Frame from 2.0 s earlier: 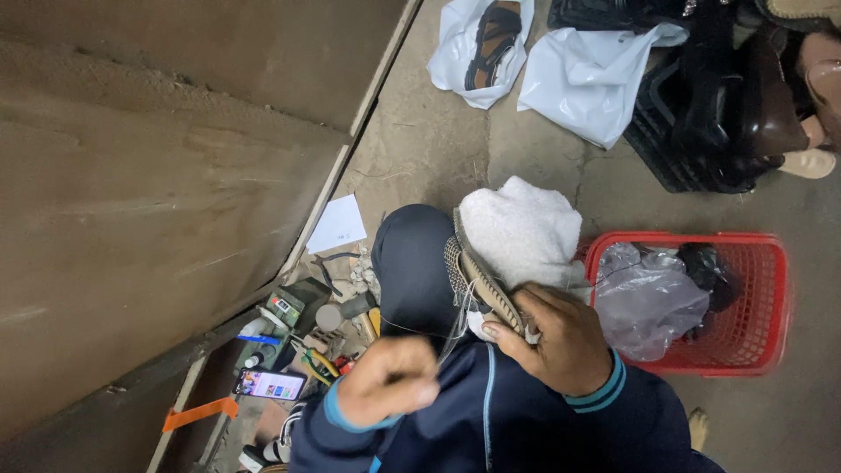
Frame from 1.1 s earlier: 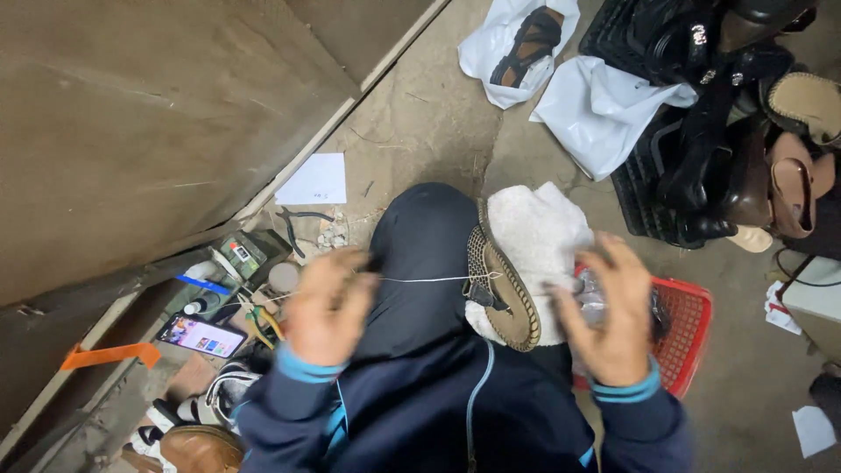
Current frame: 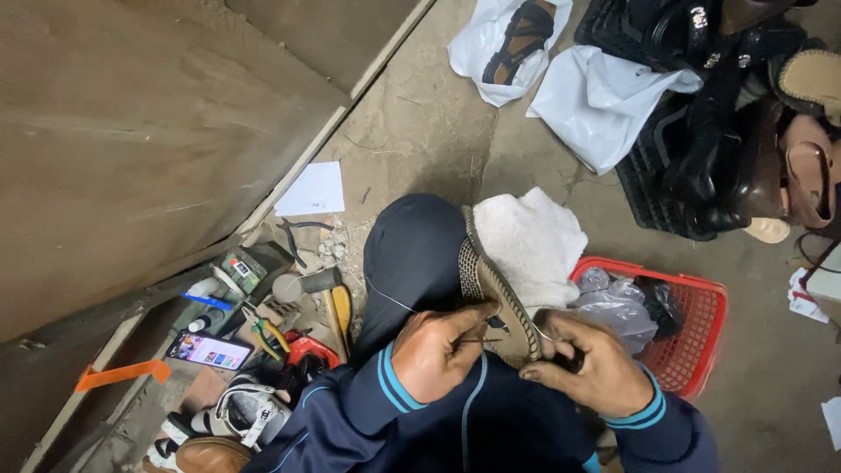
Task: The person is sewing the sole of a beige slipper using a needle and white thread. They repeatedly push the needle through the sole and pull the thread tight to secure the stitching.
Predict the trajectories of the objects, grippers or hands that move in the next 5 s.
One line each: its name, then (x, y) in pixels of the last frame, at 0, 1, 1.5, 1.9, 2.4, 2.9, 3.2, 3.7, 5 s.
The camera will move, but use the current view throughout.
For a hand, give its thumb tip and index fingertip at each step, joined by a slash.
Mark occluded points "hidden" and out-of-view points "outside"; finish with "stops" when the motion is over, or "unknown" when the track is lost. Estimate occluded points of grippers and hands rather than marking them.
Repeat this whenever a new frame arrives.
beige slipper: (497, 292) (530, 288) (541, 287) (544, 288) (524, 278) (522, 273) (517, 277) (479, 290) (478, 298)
sewing awl needle: (476, 339) (485, 301) (496, 297) (505, 293) (515, 290) (492, 289) (479, 288) (458, 287) (450, 305)
white thread: (392, 298) (392, 298) (392, 298) (392, 298) (392, 298) (392, 298) (392, 298) (392, 298) (478, 305)
left hand: (468, 337)/(497, 303) (476, 323)/(490, 286) (532, 321)/(549, 299) (538, 316)/(553, 294) (484, 299)/(521, 284) (506, 298)/(533, 282) (502, 296)/(521, 278) (461, 297)/(463, 284) (458, 316)/(451, 304)
right hand: (518, 369)/(556, 361) (577, 320)/(576, 340) (579, 314)/(568, 294) (580, 317)/(568, 294) (537, 323)/(546, 322) (531, 319)/(547, 302) (498, 332)/(539, 310) (516, 296)/(528, 269) (503, 330)/(506, 295)

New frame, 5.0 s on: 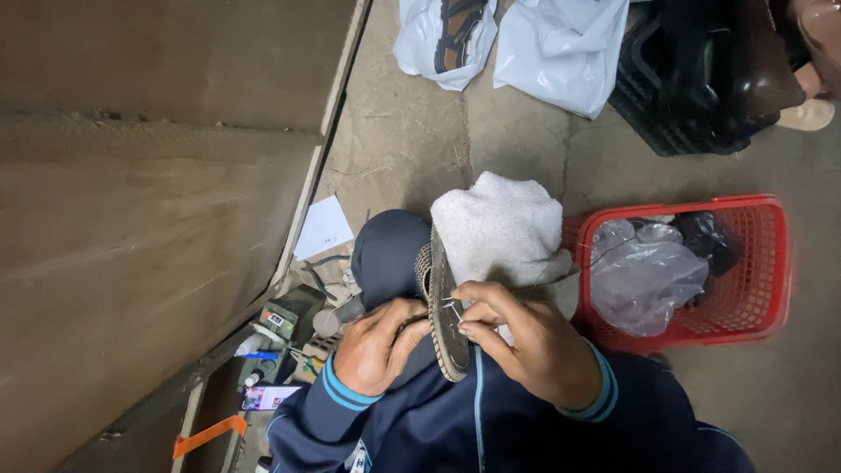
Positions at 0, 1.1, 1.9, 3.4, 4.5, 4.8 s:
beige slipper: (443, 302) (449, 296) (462, 288) stops
sewing awl needle: (418, 317) (376, 338) (424, 366) (322, 447) (433, 337) (450, 350)
white thread: (453, 306) (437, 310) (456, 324) (437, 332) (450, 307) (355, 343)
left hand: (426, 326)/(422, 314) (400, 331)/(383, 354) (458, 367)/(439, 376) (357, 465)/(353, 450) (429, 332)/(439, 315) (453, 344)/(469, 308)
right hand: (464, 331)/(457, 295) (523, 370)/(533, 380) (482, 332)/(478, 286) (474, 330)/(493, 325) (555, 291)/(564, 322) (603, 315)/(612, 353)

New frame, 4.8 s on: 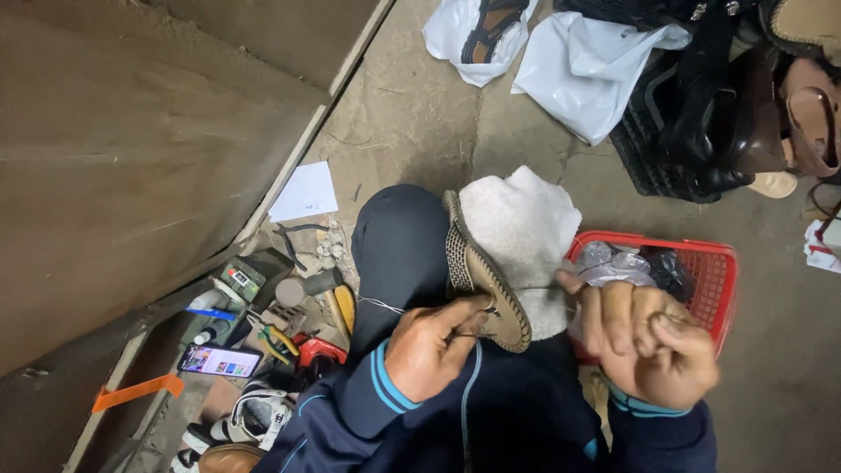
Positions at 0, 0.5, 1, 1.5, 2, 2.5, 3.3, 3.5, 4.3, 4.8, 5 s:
beige slipper: (484, 276) (501, 276) (501, 276) (541, 273) (527, 268) (532, 277) (546, 276) (547, 275) (501, 270) (496, 262) (502, 262)
sewing awl needle: (463, 334) (505, 337) (514, 333) (541, 350) (584, 358) (498, 284) hidden hidden hidden hidden hidden
white thread: (392, 307) (405, 311) (405, 311) (405, 311) (405, 311) (405, 311) (405, 311) (405, 311) (405, 311) (405, 311) (420, 303)
left hand: (466, 329)/(488, 296) (505, 326)/(528, 304) (509, 323)/(535, 296) (544, 334)/(574, 302) (562, 350)/(596, 299) (486, 300)/(498, 279) (545, 308)/(575, 282) (546, 307)/(578, 282) (469, 303)/(498, 276) (473, 282)/(504, 264) (499, 285)/(518, 262)
right hand: (655, 317)/(654, 354) (540, 355)/(560, 326) (544, 359)/(558, 322) (606, 307)/(591, 299) (606, 283)/(605, 304) (588, 297)/(578, 299) (595, 300)/(579, 278) (596, 301)/(578, 280) (525, 292)/(527, 283) (518, 285)/(527, 282) (520, 286)/(529, 284)

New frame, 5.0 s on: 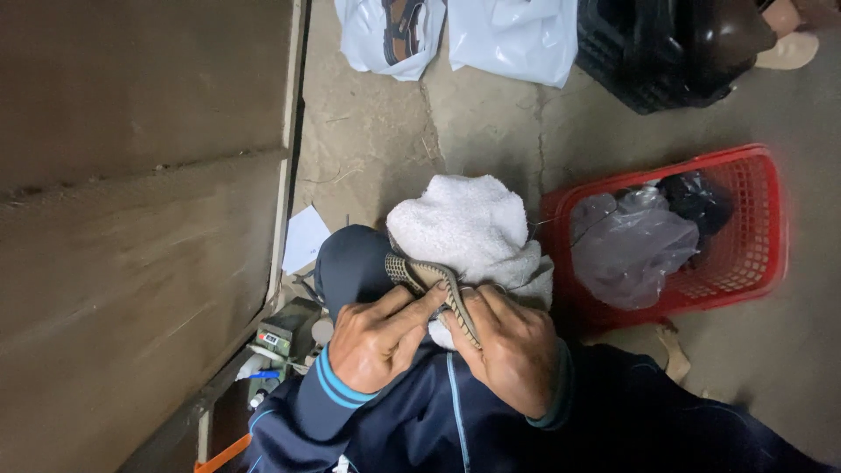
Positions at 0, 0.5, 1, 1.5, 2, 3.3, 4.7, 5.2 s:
beige slipper: (438, 282) (397, 321) (402, 323) (393, 327) (398, 321) (418, 310) (409, 317) (400, 323)
sewing awl needle: hidden (367, 334) (375, 331) (361, 336) (350, 350) (389, 325) (311, 384) (225, 409)
white thread: (378, 344) (409, 312) (415, 325) (415, 315) (406, 308) (449, 280) (411, 308) (378, 316)
left hand: (423, 319)/(442, 286) (364, 340)/(374, 327) (378, 339)/(384, 327) (377, 344)/(361, 336) (373, 354)/(347, 357) (394, 316)/(406, 317) (341, 385)/(339, 388) (235, 395)/(231, 408)
right hand: (443, 313)/(457, 306) (483, 274)/(491, 260) (442, 367)/(433, 379) (415, 340)/(398, 300) (459, 349)/(442, 335) (443, 327)/(435, 303) (416, 359)/(438, 319) (581, 278)/(582, 321)

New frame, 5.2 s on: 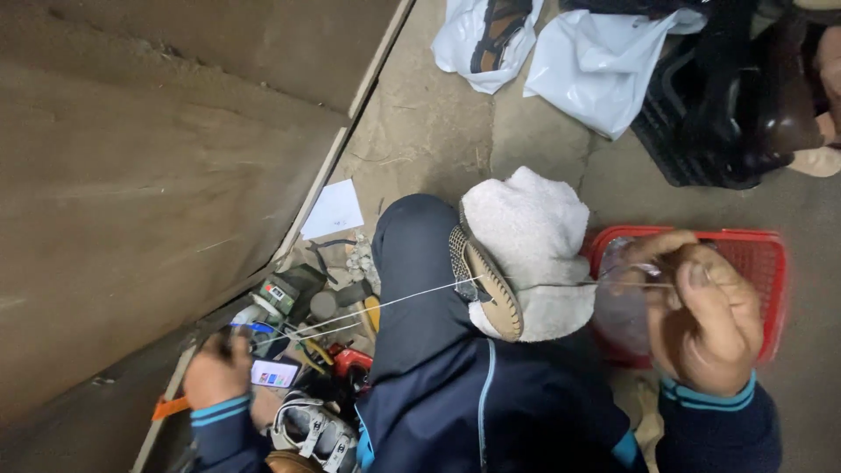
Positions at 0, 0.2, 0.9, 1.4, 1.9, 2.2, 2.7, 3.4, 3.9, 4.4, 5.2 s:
beige slipper: (486, 280) (486, 280) (500, 275) (508, 267) (532, 263) (545, 257) (551, 255) (540, 253) (543, 246) (493, 269) (492, 281)
sewing awl needle: (226, 344) (322, 309) (494, 325) (508, 316) (508, 278) hidden hidden hidden hidden (453, 273) (458, 281)
white thread: (388, 302) (435, 290) (422, 303) (422, 303) (422, 303) (422, 303) (422, 303) (422, 303) (428, 294) (433, 285) (448, 280)
left hand: (241, 333)/(230, 347) (341, 291)/(336, 301) (491, 310)/(506, 282) (511, 301)/(521, 279) (497, 298)/(514, 266) (540, 296)/(555, 268) (549, 293)/(562, 267) (492, 285)/(523, 266) (521, 282)/(546, 255) (454, 276)/(462, 273) (470, 294)/(468, 280)
right hand: (689, 267)/(672, 309) (627, 298)/(582, 323) (547, 333)/(542, 287) (534, 331)/(543, 303) (571, 281)/(573, 250) (576, 278)/(567, 258) (582, 277)/(567, 266) (538, 280)/(554, 296) (545, 275)/(564, 288) (541, 283)/(544, 276) (532, 293)/(518, 293)

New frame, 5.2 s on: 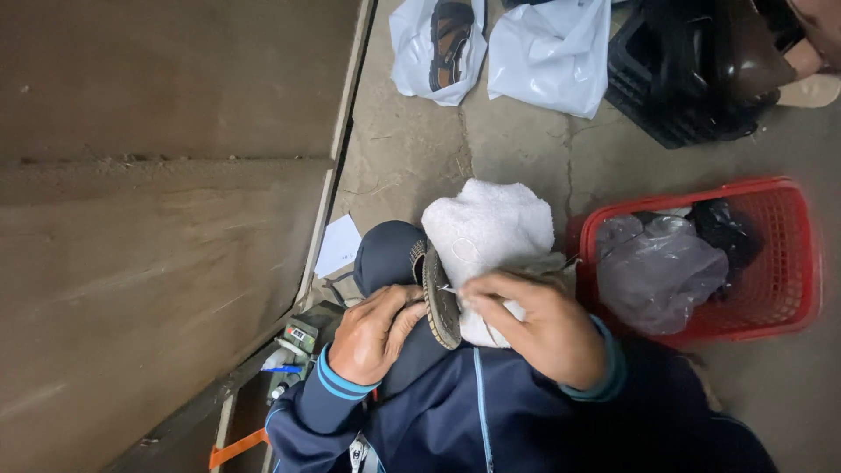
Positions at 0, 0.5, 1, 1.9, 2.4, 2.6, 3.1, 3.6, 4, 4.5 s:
sewing awl needle: (410, 300) (392, 310) (368, 328) (373, 325) (384, 327) (402, 317) (414, 337) (424, 316) (409, 320) (214, 424)
white thread: (451, 290) (444, 299) (421, 302) (447, 287) (456, 282) (460, 282) (466, 295) (463, 286) (488, 285) (385, 311)
left hand: (421, 311)/(423, 297) (412, 311)/(387, 320) (384, 331)/(365, 322) (399, 317)/(379, 338) (410, 313)/(407, 302) (418, 307)/(416, 291) (436, 322)/(410, 349) (432, 302)/(425, 290) (426, 308)/(424, 309) (185, 403)/(214, 424)
right hand: (471, 300)/(464, 302) (449, 302)/(435, 265) (467, 330)/(442, 314) (472, 323)/(461, 320) (457, 340)/(452, 287) (447, 324)/(453, 272) (462, 321)/(471, 298) (472, 321)/(506, 317) (520, 292)/(524, 306) (483, 303)/(468, 275)

